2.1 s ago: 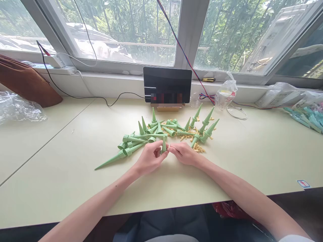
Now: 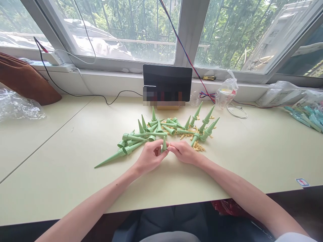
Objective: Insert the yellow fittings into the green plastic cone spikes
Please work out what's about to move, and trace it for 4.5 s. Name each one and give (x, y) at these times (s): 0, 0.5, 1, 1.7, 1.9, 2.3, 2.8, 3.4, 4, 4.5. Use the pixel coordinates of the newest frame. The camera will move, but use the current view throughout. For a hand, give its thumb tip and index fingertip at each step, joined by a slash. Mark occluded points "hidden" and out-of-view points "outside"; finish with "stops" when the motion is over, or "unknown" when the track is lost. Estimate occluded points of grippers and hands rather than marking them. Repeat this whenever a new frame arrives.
green plastic cone spike: (165, 145) (164, 143) (162, 141) (166, 149) (166, 149) (168, 150) (171, 151) (184, 128) (182, 122) (182, 123)
left hand: (170, 150)/(169, 150) (172, 148)/(170, 146) (167, 143)/(166, 140) (170, 152)/(170, 152) (170, 151)/(170, 153) (169, 152)/(173, 150) (168, 149)/(170, 148) (168, 149)/(169, 152) stops
right hand: (168, 147)/(176, 153) (166, 150)/(175, 153) (169, 143)/(177, 149) (170, 145)/(171, 148) (169, 145)/(171, 148) (171, 146)/(173, 151) (173, 145)/(176, 151) (186, 123)/(186, 127) (183, 116)/(180, 121) (185, 118)/(183, 124)

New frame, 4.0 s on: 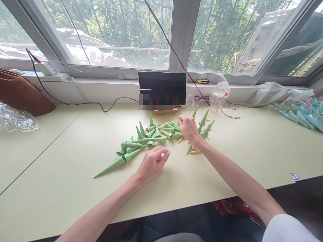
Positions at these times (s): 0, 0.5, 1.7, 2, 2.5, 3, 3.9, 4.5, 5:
green plastic cone spike: (179, 135) (179, 135) (177, 137) (176, 137) (176, 138) (173, 139) (167, 144) (162, 148) (161, 149)
left hand: (167, 153)/(169, 156) (168, 154)/(169, 158) (166, 156)/(170, 155) (165, 155)/(170, 154) (165, 154)/(169, 155) (166, 153)/(168, 154) (164, 149)/(168, 150) (161, 142)/(161, 150) (162, 142)/(164, 146)
right hand: (179, 120)/(177, 124) (182, 121)/(181, 127) (175, 136)/(174, 136) (173, 140)/(172, 136) (174, 142)/(171, 137) (170, 143)/(169, 137) (168, 151)/(167, 142) (172, 142)/(169, 138) (170, 143)/(167, 140)

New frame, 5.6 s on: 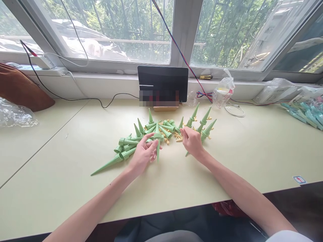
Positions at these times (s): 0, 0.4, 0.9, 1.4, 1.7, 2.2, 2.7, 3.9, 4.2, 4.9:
small yellow fitting: hidden hidden hidden hidden hidden (170, 138) (169, 137) (166, 143) stops
left hand: (160, 139)/(157, 135) (160, 139)/(158, 136) (161, 140)/(158, 137) (161, 140)/(158, 137) (161, 141)/(158, 137) (162, 141)/(159, 138) (162, 141)/(159, 138) (164, 143)/(161, 140) stops
right hand: (182, 129)/(183, 138) (182, 129)/(183, 137) (178, 138)/(176, 133) (176, 141)/(171, 136) (176, 141)/(170, 137) (174, 139)/(169, 139) (175, 138)/(167, 139) (171, 144)/(165, 143) stops

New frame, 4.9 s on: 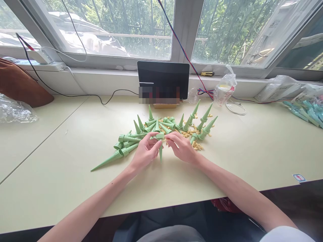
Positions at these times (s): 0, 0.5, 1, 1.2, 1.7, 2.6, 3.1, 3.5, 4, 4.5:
right hand: (170, 141)/(164, 140) (167, 144)/(163, 140) (167, 143)/(162, 142) (168, 143)/(162, 142) (166, 145)/(162, 143) (167, 143)/(165, 145) (166, 142)/(165, 141) (166, 143)/(165, 141) (166, 142)/(167, 145) (166, 144)/(168, 147)

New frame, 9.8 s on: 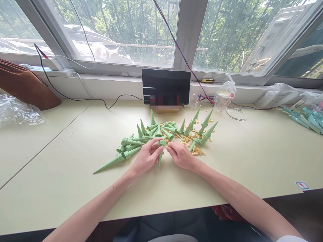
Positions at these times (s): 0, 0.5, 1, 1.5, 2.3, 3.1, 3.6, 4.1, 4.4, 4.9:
right hand: (168, 148)/(171, 154) (167, 145)/(171, 153) (167, 148)/(165, 144) (167, 149)/(166, 148) (167, 149)/(169, 152) (168, 150)/(171, 153) (168, 150)/(170, 151) stops

